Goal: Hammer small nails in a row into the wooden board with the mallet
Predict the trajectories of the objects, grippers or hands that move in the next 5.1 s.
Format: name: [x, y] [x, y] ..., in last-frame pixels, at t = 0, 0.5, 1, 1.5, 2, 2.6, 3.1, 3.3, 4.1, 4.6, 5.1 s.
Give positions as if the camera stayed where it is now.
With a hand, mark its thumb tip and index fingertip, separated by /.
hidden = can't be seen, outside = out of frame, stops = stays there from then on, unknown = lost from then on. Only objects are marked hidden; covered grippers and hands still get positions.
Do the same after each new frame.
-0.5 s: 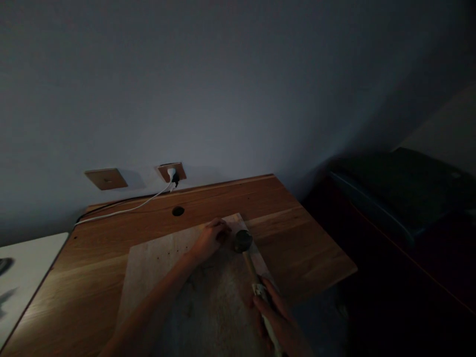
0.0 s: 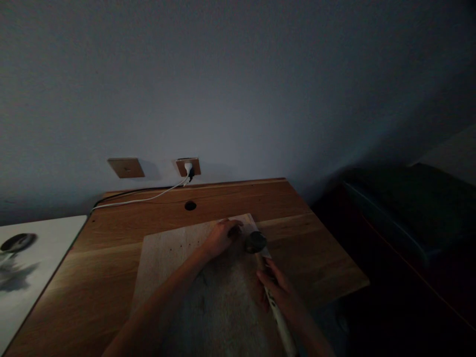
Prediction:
black-headed mallet with pale handle: [269, 288] [263, 276] [258, 275] [258, 275] [257, 274] [256, 274] [259, 274] [257, 274] [257, 276] [264, 288] [263, 289]
left hand: [234, 234]/[242, 226] [232, 236]/[241, 227] [232, 236]/[241, 227] [232, 236]/[241, 226] [232, 236]/[241, 226] [232, 236]/[241, 226] [232, 235]/[240, 226] [231, 236]/[241, 227] [231, 234]/[240, 223] [227, 248]/[232, 241] [225, 244]/[231, 244]
right hand: [257, 268]/[254, 263] [254, 247]/[254, 245] [247, 247]/[248, 245] [248, 247]/[249, 248] [247, 247]/[248, 249] [247, 249]/[246, 249] [249, 246]/[249, 253] [247, 247]/[246, 247] [248, 249]/[247, 248] [258, 263]/[256, 258] [256, 263]/[253, 260]

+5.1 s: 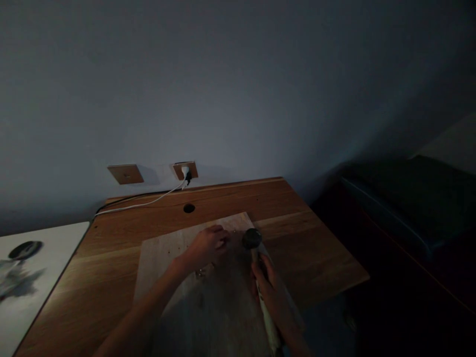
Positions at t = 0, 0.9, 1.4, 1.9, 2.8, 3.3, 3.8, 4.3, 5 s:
black-headed mallet with pale handle: [260, 287] [252, 279] [241, 277] [253, 290] [251, 290] [238, 278] [238, 281] [234, 281] [247, 299]
left hand: [223, 244]/[230, 243] [219, 235]/[227, 231] [217, 238]/[226, 223] [208, 268]/[217, 269] [209, 238]/[216, 235] [210, 241]/[215, 237] [209, 239]/[213, 229] [190, 273]/[196, 274] [186, 285]/[193, 287]
right hand: [253, 261]/[251, 258] [242, 254]/[241, 254] [231, 253]/[231, 252] [242, 267]/[241, 262] [241, 268]/[242, 263] [228, 255]/[227, 255] [226, 258]/[227, 257] [221, 256]/[222, 257] [238, 278]/[237, 271]

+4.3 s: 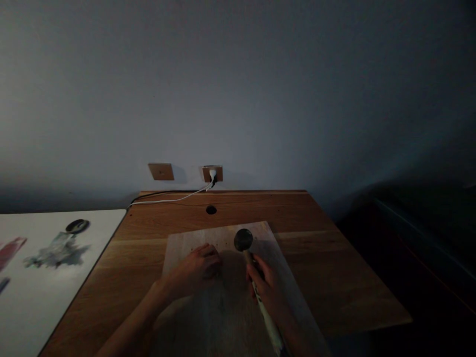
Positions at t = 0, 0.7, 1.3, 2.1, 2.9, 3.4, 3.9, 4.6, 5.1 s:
black-headed mallet with pale handle: [256, 289] [268, 310] [267, 311] [267, 310] [249, 287] [244, 284] [248, 291] [262, 308] [262, 309]
left hand: [213, 272]/[218, 274] [208, 282]/[215, 286] [221, 241]/[226, 239] [220, 242]/[227, 241] [219, 245]/[227, 242] [220, 247]/[224, 239] [213, 278]/[219, 280] [213, 247]/[217, 246] [212, 243]/[216, 241]
right hand: [245, 261]/[243, 261] [260, 286]/[256, 280] [259, 286]/[256, 278] [260, 285]/[257, 279] [240, 261]/[238, 260] [233, 258]/[233, 258] [238, 264]/[237, 265] [253, 283]/[251, 277] [253, 284]/[250, 279]

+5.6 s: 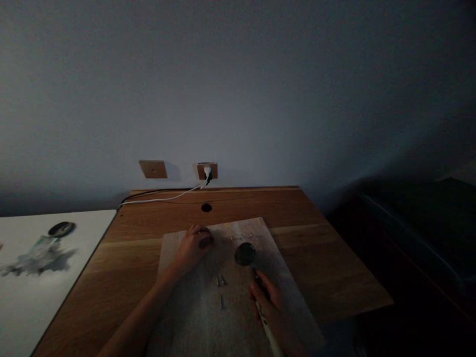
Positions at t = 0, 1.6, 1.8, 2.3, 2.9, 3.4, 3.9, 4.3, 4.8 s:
black-headed mallet with pale handle: [259, 302] [254, 300] [254, 301] [253, 300] [253, 300] [252, 299] [232, 286] [225, 286] [224, 290]
left hand: [208, 244]/[213, 241] [219, 282]/[220, 288] [218, 284]/[218, 287] [200, 243]/[206, 239] [200, 245]/[206, 242] [200, 245]/[205, 243] [200, 246]/[206, 237] [196, 247]/[207, 231] [195, 247]/[207, 231]
right hand: [249, 278]/[247, 274] [244, 273]/[243, 268] [244, 274]/[241, 269] [244, 275]/[241, 269] [244, 275]/[243, 269] [244, 276]/[241, 271] [221, 263]/[220, 265] [212, 261]/[210, 260] [210, 262]/[210, 261]

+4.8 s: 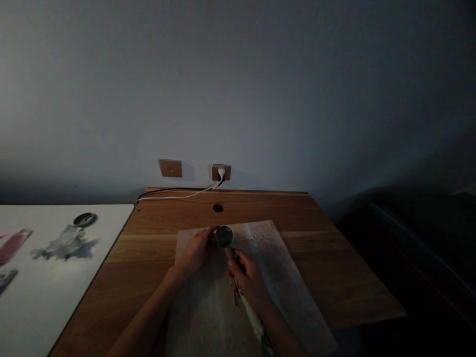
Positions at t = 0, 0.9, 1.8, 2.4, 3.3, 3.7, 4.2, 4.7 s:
black-headed mallet with pale handle: [239, 286] [264, 301] [241, 287] [231, 287] [263, 305] stops
small silver nail: [236, 300] [236, 300] [236, 300] hidden hidden hidden hidden [203, 242]
left hand: [208, 244]/[220, 229] [211, 248]/[218, 247] [205, 244]/[213, 236] [202, 246]/[212, 230] [234, 305]/[233, 308] [227, 300]/[230, 302] [222, 308]/[227, 309] [196, 246]/[203, 242]
right hand: [226, 258]/[224, 258] [255, 278]/[252, 274] [230, 262]/[228, 265] [217, 261]/[216, 263] [255, 279]/[252, 278] stops

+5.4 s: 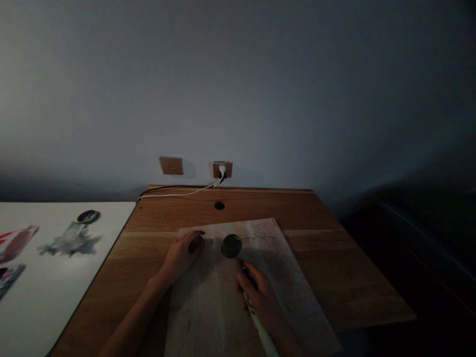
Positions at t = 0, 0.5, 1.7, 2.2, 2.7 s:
black-headed mallet with pale handle: [247, 295] [221, 283] [249, 297] stops
left hand: [198, 245]/[205, 236] [196, 246]/[202, 230] [184, 278]/[187, 263] outside/[171, 342] outside
right hand: [236, 272]/[232, 269] [208, 258]/[206, 262] [260, 335]/[252, 302] outside/[321, 326] outside/[330, 324]

